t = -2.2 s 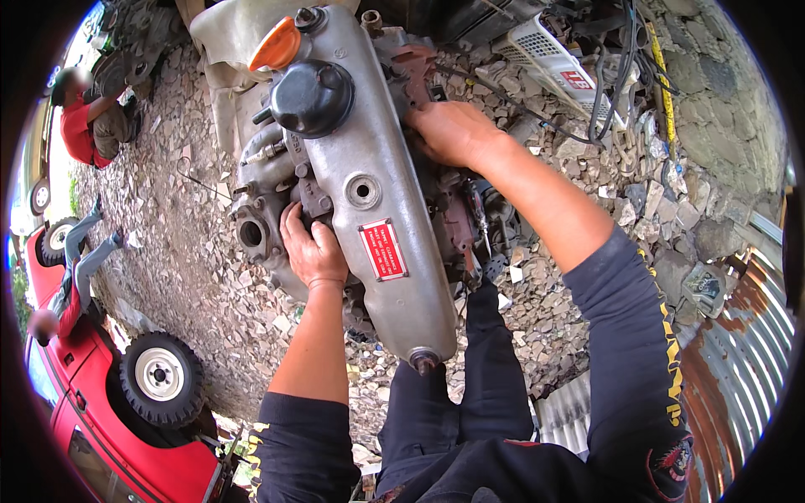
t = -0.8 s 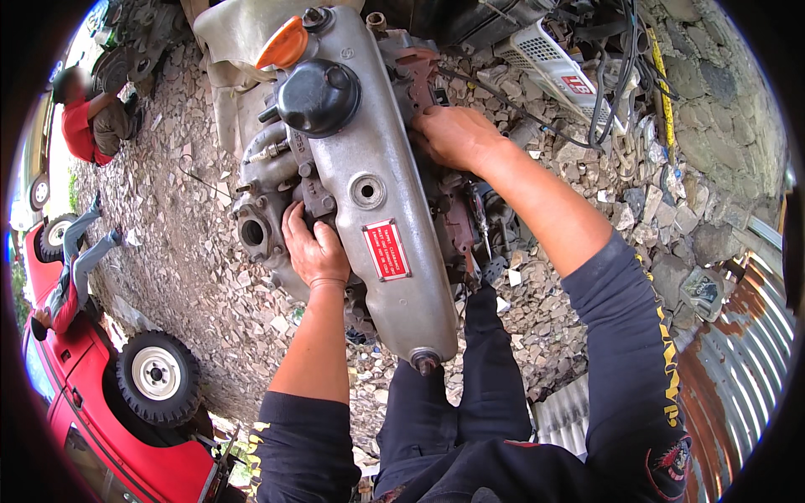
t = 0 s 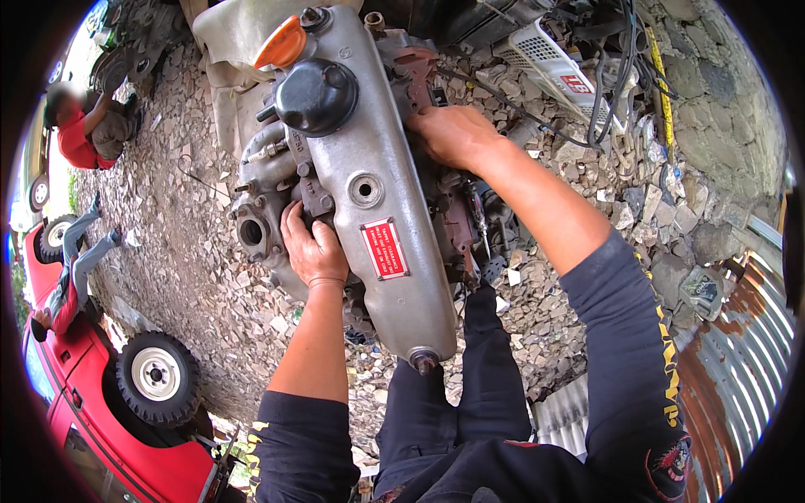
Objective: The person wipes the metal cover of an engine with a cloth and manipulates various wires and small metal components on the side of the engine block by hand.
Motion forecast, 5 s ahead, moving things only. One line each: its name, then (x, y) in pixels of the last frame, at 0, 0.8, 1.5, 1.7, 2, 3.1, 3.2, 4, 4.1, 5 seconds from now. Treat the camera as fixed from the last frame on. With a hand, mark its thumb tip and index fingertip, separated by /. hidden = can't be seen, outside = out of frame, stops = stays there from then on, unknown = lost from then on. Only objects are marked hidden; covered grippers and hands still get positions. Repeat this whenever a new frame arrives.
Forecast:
right hand: (427, 133)/(415, 125) (426, 133)/(413, 123) (421, 129)/(418, 128) (424, 137)/(422, 135) (423, 134)/(415, 128) (536, 148)/(538, 149) (528, 196)/(529, 196) (477, 276)/(464, 259) (475, 288)/(460, 264) (438, 131)/(424, 116)

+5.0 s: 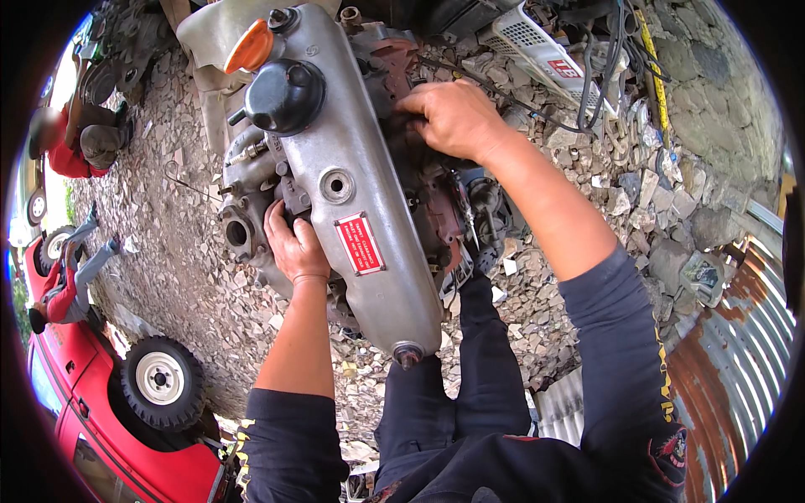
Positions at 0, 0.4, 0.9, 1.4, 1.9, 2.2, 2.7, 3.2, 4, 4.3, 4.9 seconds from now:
metal ratchet wrench with socket: (465, 204) (465, 204) (465, 204) (465, 204) (465, 204) (465, 204) (465, 204) (465, 204) (465, 204) (460, 188) (428, 168)
right hand: (416, 121)/(402, 108) (414, 125)/(395, 115) (407, 123)/(396, 116) (400, 126)/(402, 113) (404, 128)/(408, 116) (409, 131)/(411, 115) (402, 129)/(403, 113) (412, 125)/(406, 117) (493, 210)/(494, 199) (457, 196)/(470, 178) (424, 175)/(443, 152)

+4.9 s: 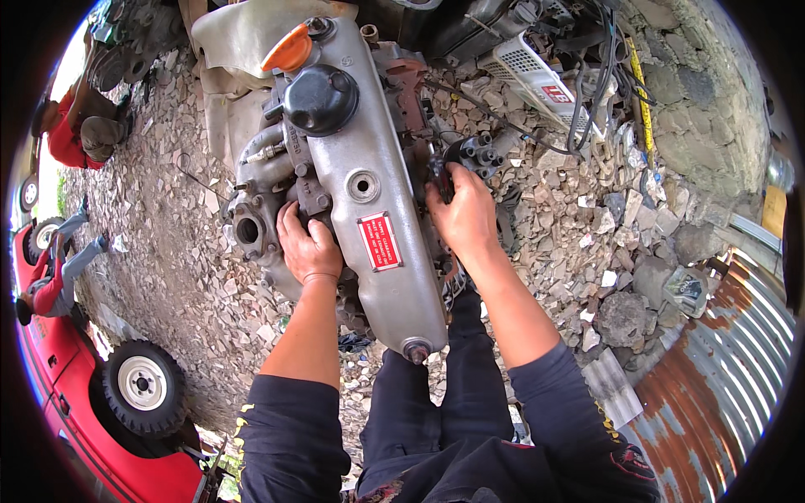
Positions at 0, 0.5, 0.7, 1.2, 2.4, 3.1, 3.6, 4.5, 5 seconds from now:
metal ratchet wrench with socket: (439, 179) (433, 164) (430, 160) (426, 187) (431, 192) (430, 190) (449, 211) (426, 128) (424, 131)
right hand: (433, 186)/(450, 166) (431, 176)/(447, 157) (430, 171)/(445, 149) (447, 204)/(428, 151) (435, 172)/(425, 144) (423, 172)/(424, 140) (447, 180)/(422, 163) (435, 137)/(430, 121) (421, 138)/(426, 130)

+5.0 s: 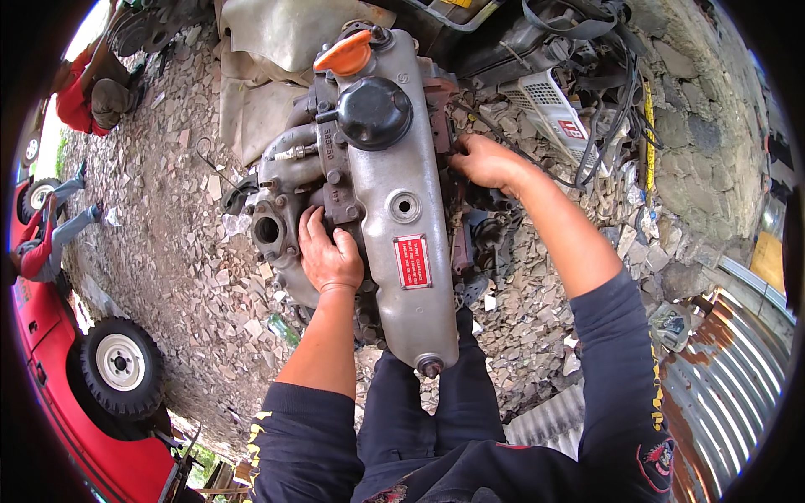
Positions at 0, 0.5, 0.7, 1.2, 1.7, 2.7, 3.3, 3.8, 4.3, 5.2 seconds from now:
white and metal spark plug: (297, 152) (297, 152) (297, 152) (297, 152) (297, 152) (297, 152) (297, 152) (297, 152) (297, 152) (402, 123)
metal ratchet wrench with socket: (453, 153) (464, 234) (463, 237) (462, 243) (461, 248) (488, 233) (486, 223) (481, 224) (477, 243) (477, 243)
right hand: (449, 160)/(453, 153) (444, 155)/(448, 152) (448, 159)/(444, 159) (451, 152)/(444, 159) (453, 150)/(452, 157) (487, 234)/(493, 232) (479, 227)/(488, 208) (477, 225)/(488, 206) (488, 225)/(489, 216) (296, 174)/(294, 168)

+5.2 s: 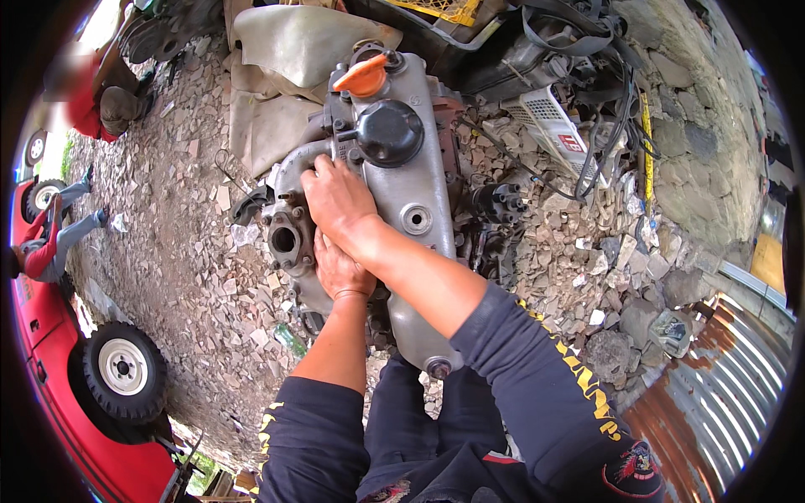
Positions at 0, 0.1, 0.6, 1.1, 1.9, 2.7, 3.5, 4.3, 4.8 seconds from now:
white and metal spark plug: (412, 141) (423, 138) (478, 131) (443, 116) hidden hidden hidden hidden hidden
left hand: (365, 235)/(334, 218) (365, 235)/(335, 218) (351, 242)/(332, 221) (345, 248)/(327, 225) stops
right hand: (314, 187)/(312, 181) (327, 199)/(324, 190) (480, 134)/(480, 125) (438, 119)/(440, 115) (433, 118)/(433, 109) (430, 119)/(431, 112) (431, 121)/(433, 114) (433, 120)/(434, 112) (440, 119)/(430, 109)

